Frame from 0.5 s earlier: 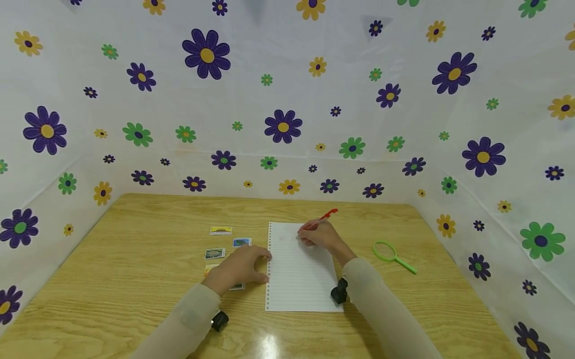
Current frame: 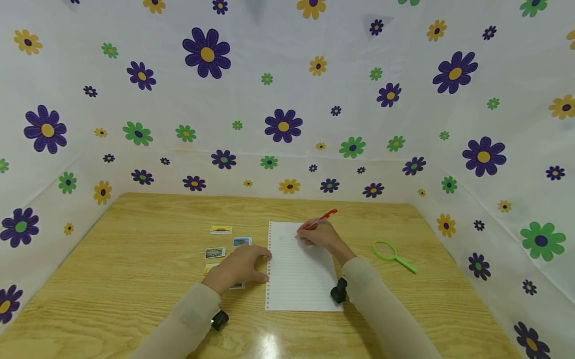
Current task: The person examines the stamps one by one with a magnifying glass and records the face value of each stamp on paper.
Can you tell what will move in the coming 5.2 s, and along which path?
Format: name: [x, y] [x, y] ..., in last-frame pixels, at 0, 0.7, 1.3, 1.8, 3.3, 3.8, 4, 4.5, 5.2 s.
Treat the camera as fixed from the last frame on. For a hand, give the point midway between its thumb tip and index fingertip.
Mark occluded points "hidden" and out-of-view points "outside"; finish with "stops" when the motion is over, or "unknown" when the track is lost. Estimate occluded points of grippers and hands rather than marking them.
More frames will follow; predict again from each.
red pen: [317, 222] [317, 222] [317, 223] [322, 220] [345, 260] [350, 265] [353, 267] [366, 270] [360, 269]
right hand: [300, 230] [300, 231] [300, 231] [302, 227] [343, 240] [348, 249] stops

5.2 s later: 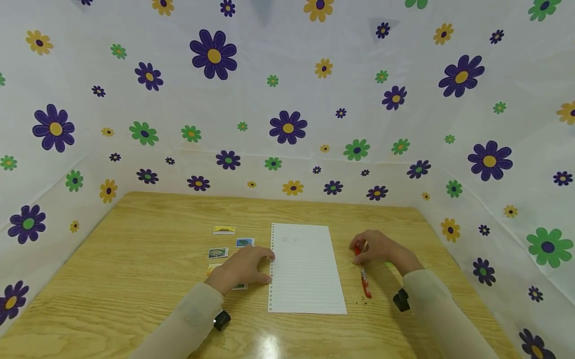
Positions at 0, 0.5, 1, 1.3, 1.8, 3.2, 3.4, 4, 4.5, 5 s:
right hand: [351, 254] [352, 255] [354, 240] [357, 235] [369, 234] [394, 252] [396, 252] [398, 257] stops

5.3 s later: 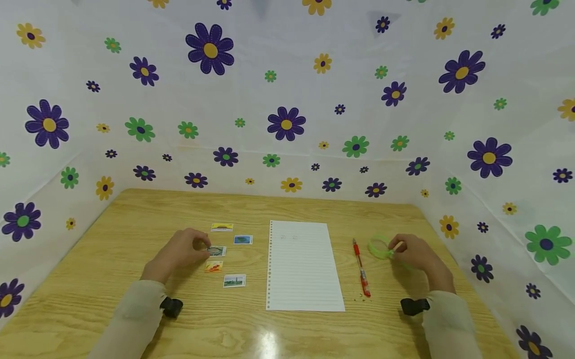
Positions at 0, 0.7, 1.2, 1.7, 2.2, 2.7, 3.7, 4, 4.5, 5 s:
green magnifying glass: [390, 253] [342, 235] [312, 235] [289, 239] [272, 241] [265, 243] [254, 245] [250, 245] [243, 247] [242, 248]
right hand: [390, 250] [343, 233] [314, 235] [291, 238] [276, 241] [268, 242] [257, 244] [253, 245] [247, 247] [244, 248]

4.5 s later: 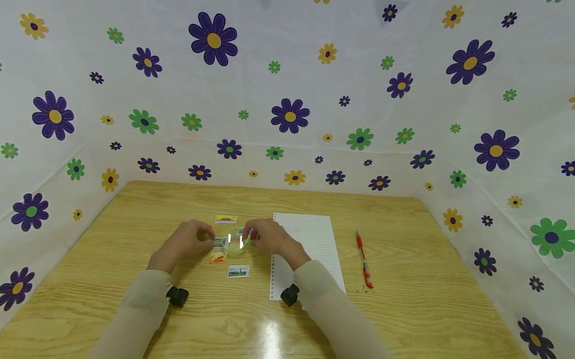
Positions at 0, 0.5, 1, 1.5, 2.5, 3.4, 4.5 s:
green magnifying glass: [247, 239] [246, 240] [244, 242] [244, 241] [243, 242] [243, 242] [306, 233]
right hand: [250, 239] [248, 240] [247, 242] [246, 242] [245, 241] [246, 241] [308, 232]

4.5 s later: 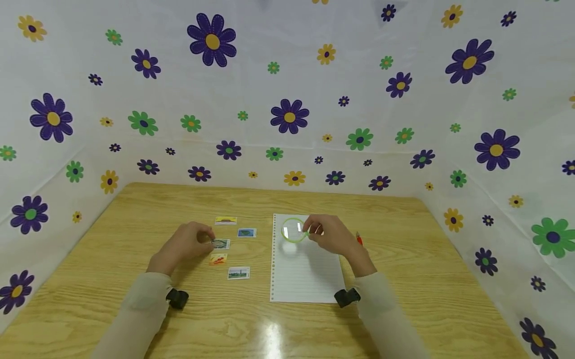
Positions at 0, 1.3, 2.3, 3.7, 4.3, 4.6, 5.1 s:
green magnifying glass: [306, 233] [356, 233] [376, 232] [392, 243] [398, 246] stops
right hand: [308, 233] [357, 232] [373, 233] [391, 243] [397, 244] stops

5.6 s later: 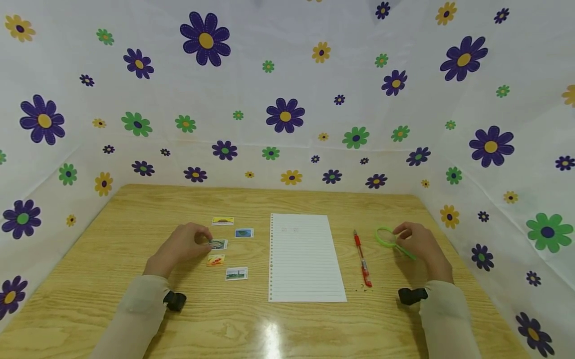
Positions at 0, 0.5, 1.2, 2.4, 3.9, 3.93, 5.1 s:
red pen: [361, 257] [361, 257] [361, 257] [362, 259] [347, 244] [347, 243] [343, 208]
left hand: [217, 243] [220, 240] [269, 249] [277, 262] stops
right hand: [394, 236] [391, 233] [370, 231] [358, 239] [351, 237] [350, 236] [332, 222]

